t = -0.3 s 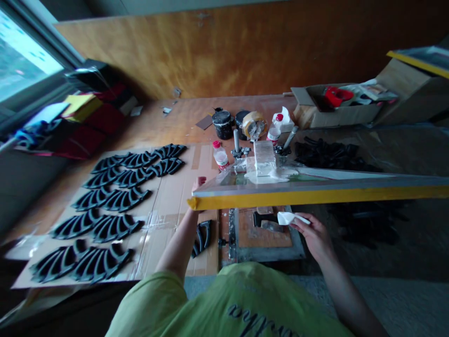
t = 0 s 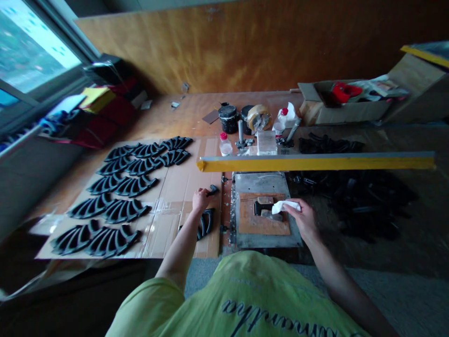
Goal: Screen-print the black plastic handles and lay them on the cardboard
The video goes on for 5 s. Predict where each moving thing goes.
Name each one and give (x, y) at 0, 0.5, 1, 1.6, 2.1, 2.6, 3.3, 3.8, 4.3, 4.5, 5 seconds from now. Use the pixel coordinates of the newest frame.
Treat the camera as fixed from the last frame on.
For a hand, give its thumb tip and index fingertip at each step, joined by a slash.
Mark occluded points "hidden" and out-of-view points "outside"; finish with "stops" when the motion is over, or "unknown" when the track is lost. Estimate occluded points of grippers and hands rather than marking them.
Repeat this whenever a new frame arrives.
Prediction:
white wiping tissue: (281, 207) (279, 216) (274, 218) (295, 214) (287, 208) (292, 210) (295, 196) hidden hidden hidden hidden
black plastic handle: (211, 191) (251, 209) (260, 220) (266, 216) (272, 220) (269, 216) (261, 215) (247, 215) (277, 210) (272, 211) (270, 212)
left hand: (212, 196)/(209, 195) (251, 218)/(248, 211) (264, 230)/(262, 223) (269, 229)/(266, 220) (273, 232)/(271, 223) (272, 229)/(270, 220) (264, 228)/(261, 219) (251, 226)/(246, 219) (280, 227)/(279, 213) (284, 232)/(282, 217) (230, 203)/(226, 192)
right hand: (283, 205)/(286, 202) (276, 210)/(272, 208) (266, 215)/(269, 215) (283, 209)/(288, 207) (279, 206)/(286, 205) (280, 207)/(287, 207) (292, 191)/(293, 190) (294, 162)/(293, 161) (281, 222)/(272, 217) (294, 210)/(294, 209) (255, 225)/(251, 206)

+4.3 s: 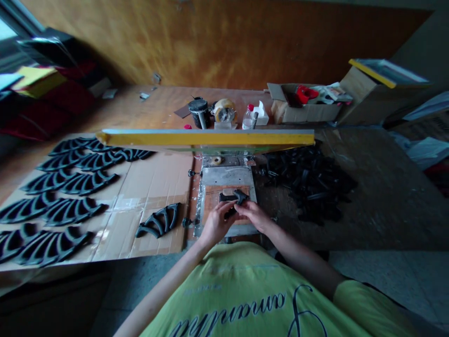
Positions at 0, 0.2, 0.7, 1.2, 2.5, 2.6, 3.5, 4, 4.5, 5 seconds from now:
screen-printing frame with yellow tape: (219, 144) (219, 144) (219, 144) (219, 160) (226, 200) (226, 200) (213, 179) (215, 146) stops
small ink squeegee: hidden hidden hidden (216, 142) (219, 207) (218, 204) (210, 153) hidden hidden hidden
black plastic handle: (236, 198) (232, 200) (230, 201) (229, 202) (229, 202) (229, 202) (229, 202) (226, 200) (173, 224) (139, 237)
left hand: (237, 214)/(237, 201) (239, 217)/(239, 204) (182, 190)/(182, 182) (133, 156)/(168, 159) (197, 215)/(197, 207) (197, 215)/(197, 207) (150, 173)/(173, 170) (185, 188)/(198, 188) (174, 215)/(183, 222) (149, 233)/(156, 246)
right hand: (235, 207)/(231, 205) (252, 198)/(255, 198) (218, 215)/(215, 197) (265, 179)/(264, 176) (233, 206)/(231, 210) (230, 203)/(230, 204) (256, 163)/(258, 163) (234, 197)/(239, 198) (244, 199)/(242, 199) (266, 193)/(269, 190)

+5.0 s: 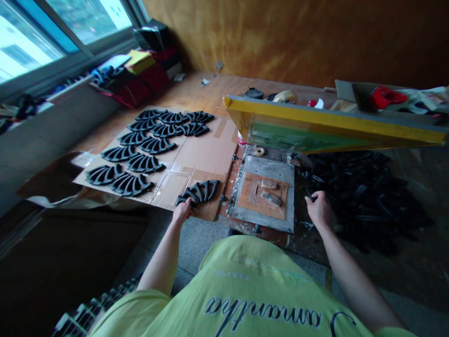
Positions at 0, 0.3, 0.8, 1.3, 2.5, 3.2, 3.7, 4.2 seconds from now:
screen-printing frame with yellow tape: (295, 131) (295, 131) (295, 131) (295, 131) (295, 131) (265, 189) stops
small ink squeegee: hidden hidden hidden hidden hidden (268, 169) (268, 183) (267, 193)
bunch of black plastic handles: (202, 191) (202, 190) (201, 189) (200, 157) (191, 143) stops
black plastic handle: (185, 198) (184, 197) (183, 197) (183, 153) (178, 143) stops
black plastic handle: (309, 194) (270, 191) (263, 190) (262, 189) (267, 188) hidden hidden hidden
left hand: (191, 198)/(194, 211) (200, 199)/(193, 196) (214, 196)/(204, 193) (205, 168)/(202, 162) (223, 128)/(230, 128) (239, 189)/(235, 179) stops
right hand: (305, 196)/(310, 194) (273, 191)/(269, 188) (267, 190)/(263, 188) (267, 192)/(263, 187) (253, 208)/(249, 195) (267, 173)/(268, 163) (265, 185)/(268, 185) (269, 197)/(266, 199)

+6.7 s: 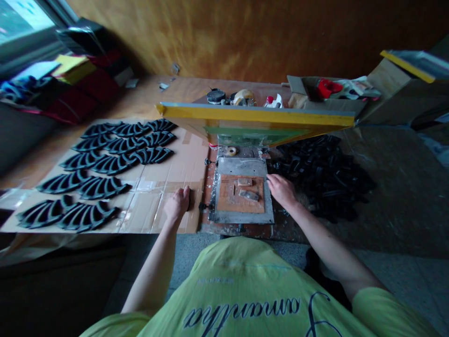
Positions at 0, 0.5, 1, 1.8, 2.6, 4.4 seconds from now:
screen-printing frame with yellow tape: (249, 126) (249, 126) (242, 186) (242, 186) (251, 150) (243, 184)
small ink squeegee: hidden hidden (240, 157) (242, 184) (239, 131) (239, 131)
black plastic handle: (270, 179) (245, 188) hidden hidden (179, 201) (179, 201)
left hand: (189, 187)/(187, 196) (180, 131)/(203, 134) (200, 188)/(207, 184) (213, 199)/(211, 192) (181, 143)/(201, 144) (195, 180)/(207, 179)
right hand: (268, 182)/(265, 178) (232, 203)/(232, 187) (264, 175)/(262, 174) (245, 190)/(243, 192) unknown

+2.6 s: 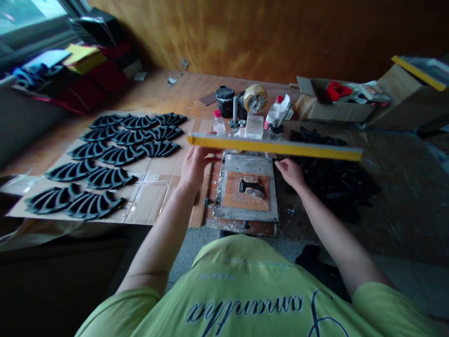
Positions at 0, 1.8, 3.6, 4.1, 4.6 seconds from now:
screen-printing frame with yellow tape: (263, 147) (251, 180) (260, 123) stops
black plastic handle: hidden hidden (248, 183) (229, 187) (176, 199)
black plastic handle: hidden hidden hidden (300, 172) (250, 187)
left hand: (197, 136)/(214, 138) (206, 173)/(216, 174) (225, 160)/(233, 165) unknown

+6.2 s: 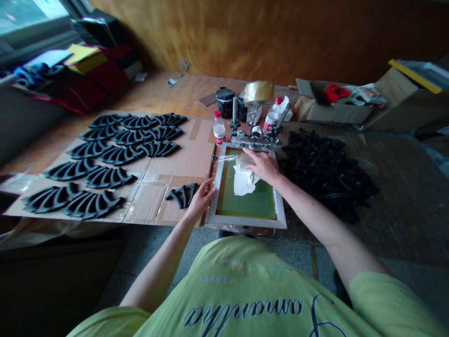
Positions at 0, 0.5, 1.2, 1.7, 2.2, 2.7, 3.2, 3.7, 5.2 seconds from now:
screen-printing frame with yellow tape: (246, 184) (260, 124) (265, 123) (265, 123) (251, 179) (247, 184) (246, 184) (262, 148) (274, 123)
small ink squeegee: (246, 161) hidden hidden hidden (249, 149) (246, 187) (248, 186) (253, 126) hidden
black plastic handle: hidden (248, 185) (160, 201) (166, 201) stops
black plastic handle: hidden hidden (290, 185) (250, 186) hidden hidden hidden (251, 187) (159, 209)
left hand: (217, 188)/(214, 180) (200, 126)/(215, 130) (167, 197)/(178, 202) (182, 173)/(185, 184) (207, 170)/(214, 169) (219, 194)/(216, 186) (219, 194)/(216, 185) (196, 131)/(214, 136) (189, 203)/(177, 199)
right hand: (248, 166)/(246, 152) (255, 184)/(259, 184) (295, 185)/(286, 183) (257, 187)/(247, 182) unknown

